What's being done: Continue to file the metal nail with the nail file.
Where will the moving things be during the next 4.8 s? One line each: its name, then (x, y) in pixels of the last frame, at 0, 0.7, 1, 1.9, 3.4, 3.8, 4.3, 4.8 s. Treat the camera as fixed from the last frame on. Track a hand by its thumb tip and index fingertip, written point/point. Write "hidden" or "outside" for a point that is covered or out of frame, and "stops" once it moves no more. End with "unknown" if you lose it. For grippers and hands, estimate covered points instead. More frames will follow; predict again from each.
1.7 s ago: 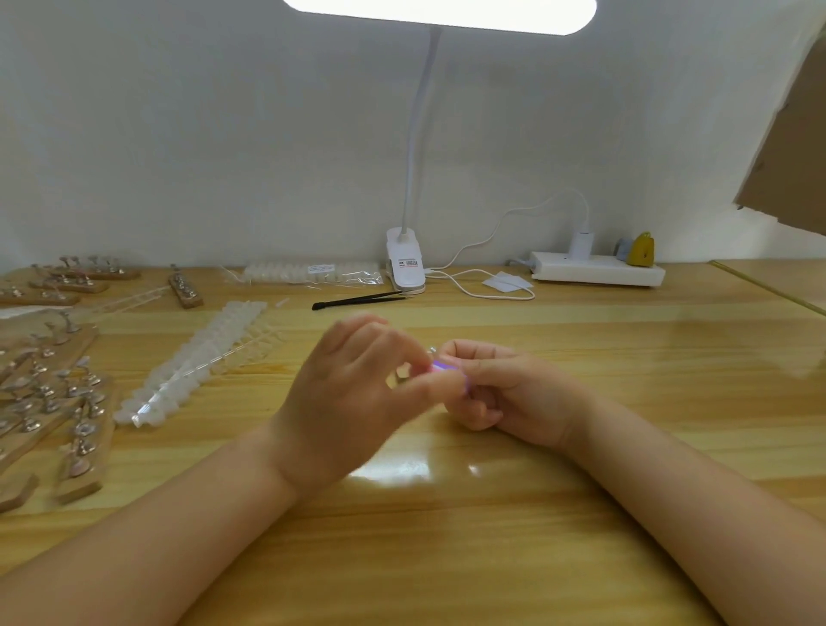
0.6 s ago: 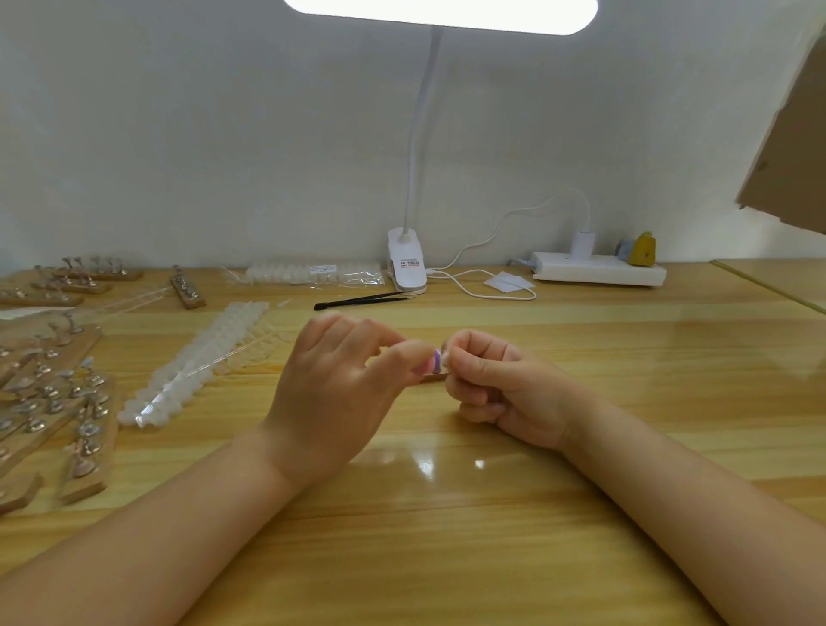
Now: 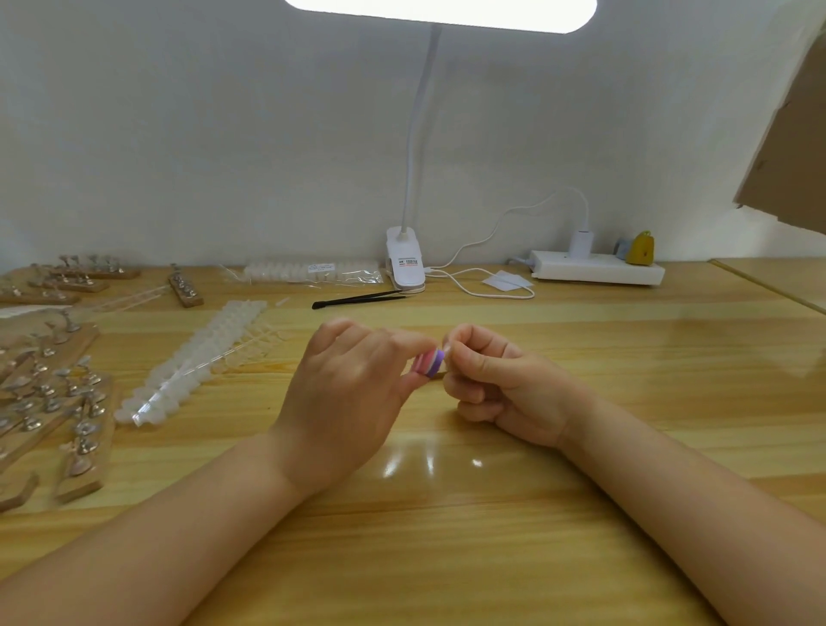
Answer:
pink and purple nail buffer: (430, 363) (446, 364) (455, 375) (423, 344) (447, 362) (439, 367) (429, 356) (467, 382)
left hand: (429, 366)/(432, 344) (426, 358)/(449, 356) (431, 360)/(461, 367) (419, 345)/(421, 313) (435, 361)/(444, 344) (431, 369)/(441, 351) (417, 356)/(431, 336) (440, 381)/(464, 374)
right hand: (446, 355)/(450, 356) (443, 366)/(445, 375) (440, 357)/(443, 372) (442, 348)/(455, 360) (445, 361)/(448, 364) (448, 359)/(450, 363) (445, 354)/(448, 360) (442, 357)/(445, 370)

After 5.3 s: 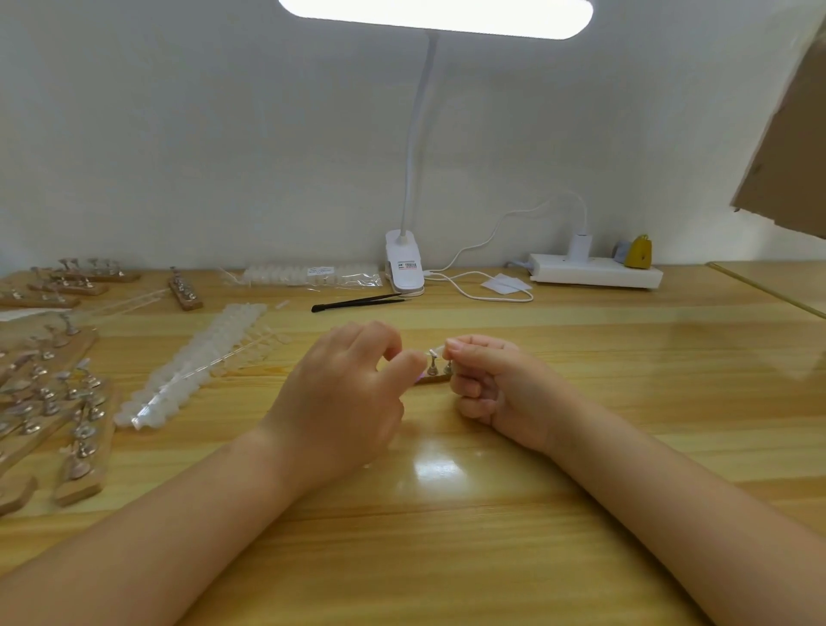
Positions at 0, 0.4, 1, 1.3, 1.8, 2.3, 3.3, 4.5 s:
pink and purple nail buffer: (448, 412) (436, 431) (425, 401) (410, 362) (408, 356) (417, 364) (418, 357) (424, 371)
left hand: (383, 377)/(406, 362) (392, 401)/(399, 393) (453, 428)/(435, 378) (443, 383)/(402, 341) (438, 378)/(398, 334) (441, 390)/(406, 340) (438, 379)/(416, 327) (453, 400)/(411, 340)
right hand: (443, 351)/(443, 358) (437, 354)/(441, 359) (438, 350)/(440, 358) (428, 361)/(430, 371) stops

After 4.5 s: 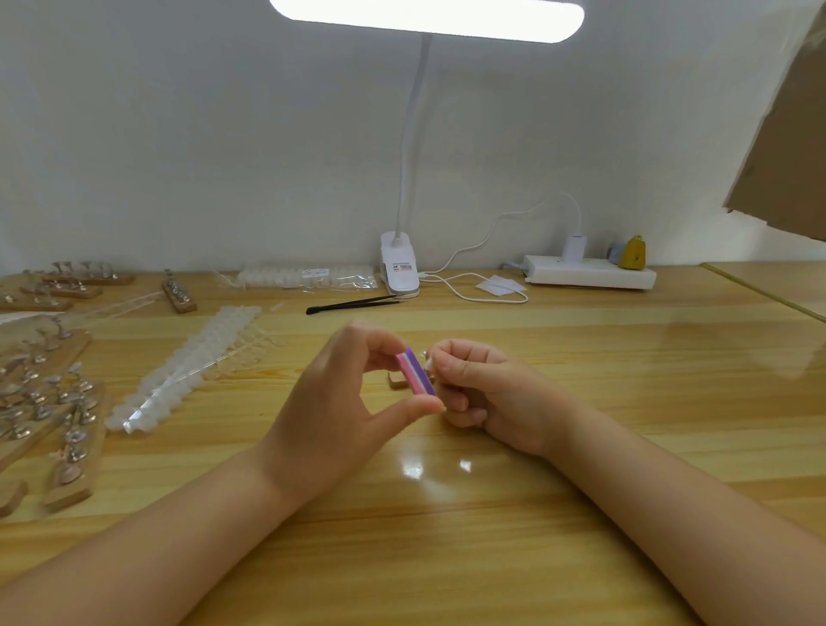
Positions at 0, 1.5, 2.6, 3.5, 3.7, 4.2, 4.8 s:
pink and purple nail buffer: (416, 373) (411, 368) (417, 375) (425, 381) (388, 361) (421, 374) (424, 374)
left hand: (445, 402)/(403, 343) (442, 397)/(387, 358) (450, 398)/(391, 357) (457, 402)/(399, 360) (428, 383)/(370, 345) (455, 403)/(399, 363) (451, 408)/(399, 361)

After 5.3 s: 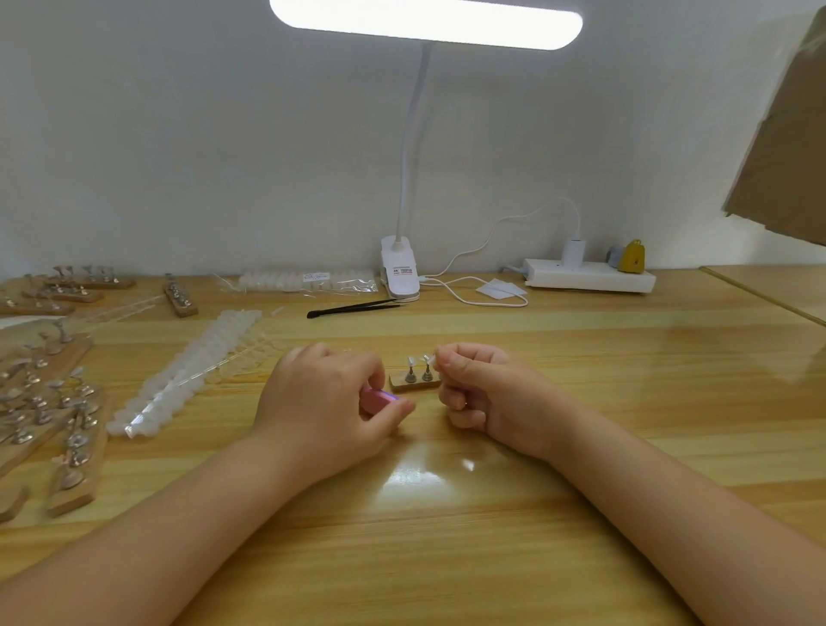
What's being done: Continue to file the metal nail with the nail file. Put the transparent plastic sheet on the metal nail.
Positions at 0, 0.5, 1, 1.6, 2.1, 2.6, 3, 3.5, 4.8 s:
pink and purple nail buffer: (379, 400) (396, 406) stops
transparent plastic nail tip: (435, 354) (424, 366) (412, 368) (401, 363) (412, 359) (410, 362) (415, 362) (483, 325) hidden
small metal nail stand: hidden hidden hidden (480, 357) (420, 363) (417, 364) (421, 366) (485, 330) hidden
wooden board with metal stands: (421, 383) (421, 383) (421, 383) (421, 383) (421, 383) (421, 383) (421, 383) (421, 383) (729, 302)
left hand: (419, 397)/(380, 389) (434, 395)/(439, 361) (413, 381)/(413, 365) (403, 374)/(403, 353) (416, 369)/(412, 339) (414, 370)/(418, 346) (416, 371)/(420, 344) (395, 356)/(377, 311) (574, 380)/(561, 376)
right hand: (434, 356)/(436, 371) (417, 370)/(408, 391) (447, 326)/(460, 356) (479, 351)/(478, 350) (419, 367)/(413, 360) (421, 366)/(410, 362) (426, 367)/(414, 367) (479, 334)/(474, 334) (741, 337)/(757, 347)

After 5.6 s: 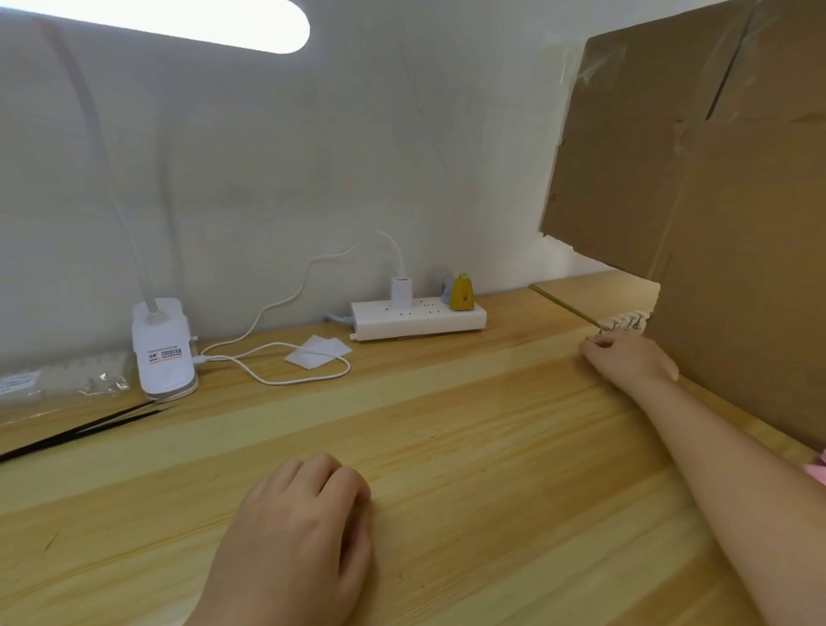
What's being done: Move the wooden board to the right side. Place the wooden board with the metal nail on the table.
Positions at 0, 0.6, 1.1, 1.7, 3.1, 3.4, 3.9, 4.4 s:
wooden board with metal stands: (627, 325) (645, 342) (645, 342) (645, 342) (645, 342) (645, 342) (645, 342) hidden
bunch of three wooden boards with metal stands: hidden hidden hidden hidden outside outside (253, 448) (245, 443)
left hand: (365, 516)/(361, 520) (345, 569)/(338, 558) unknown
right hand: (587, 341)/(585, 355) (489, 359)/(505, 339) outside unknown

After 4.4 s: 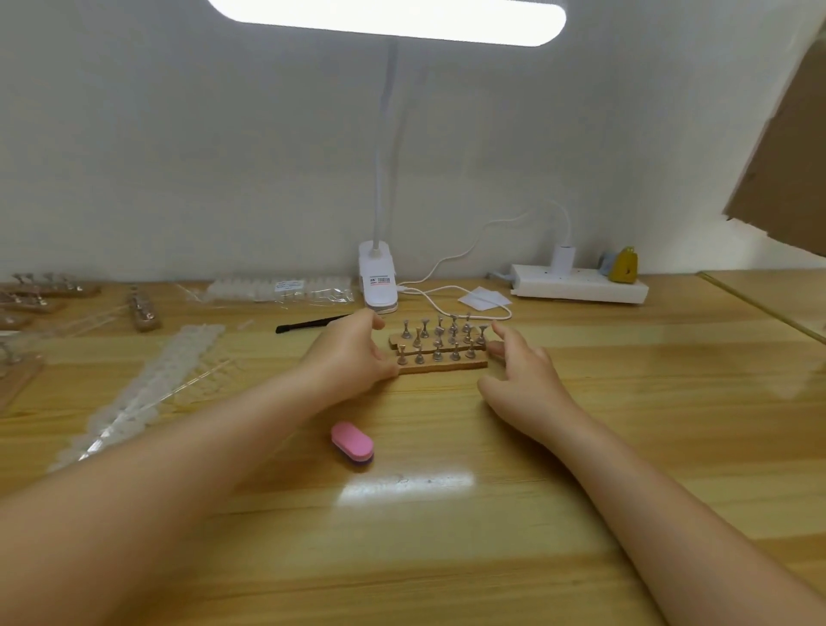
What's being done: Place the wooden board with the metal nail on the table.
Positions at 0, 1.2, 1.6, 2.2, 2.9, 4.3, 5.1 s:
pink and purple nail buffer: (352, 441) (352, 441) (352, 441) (352, 441) (352, 441) (514, 385) (526, 389)
bunch of four wooden boards with metal stands: outside outside outside (11, 594) (259, 521) (436, 367) (440, 370)

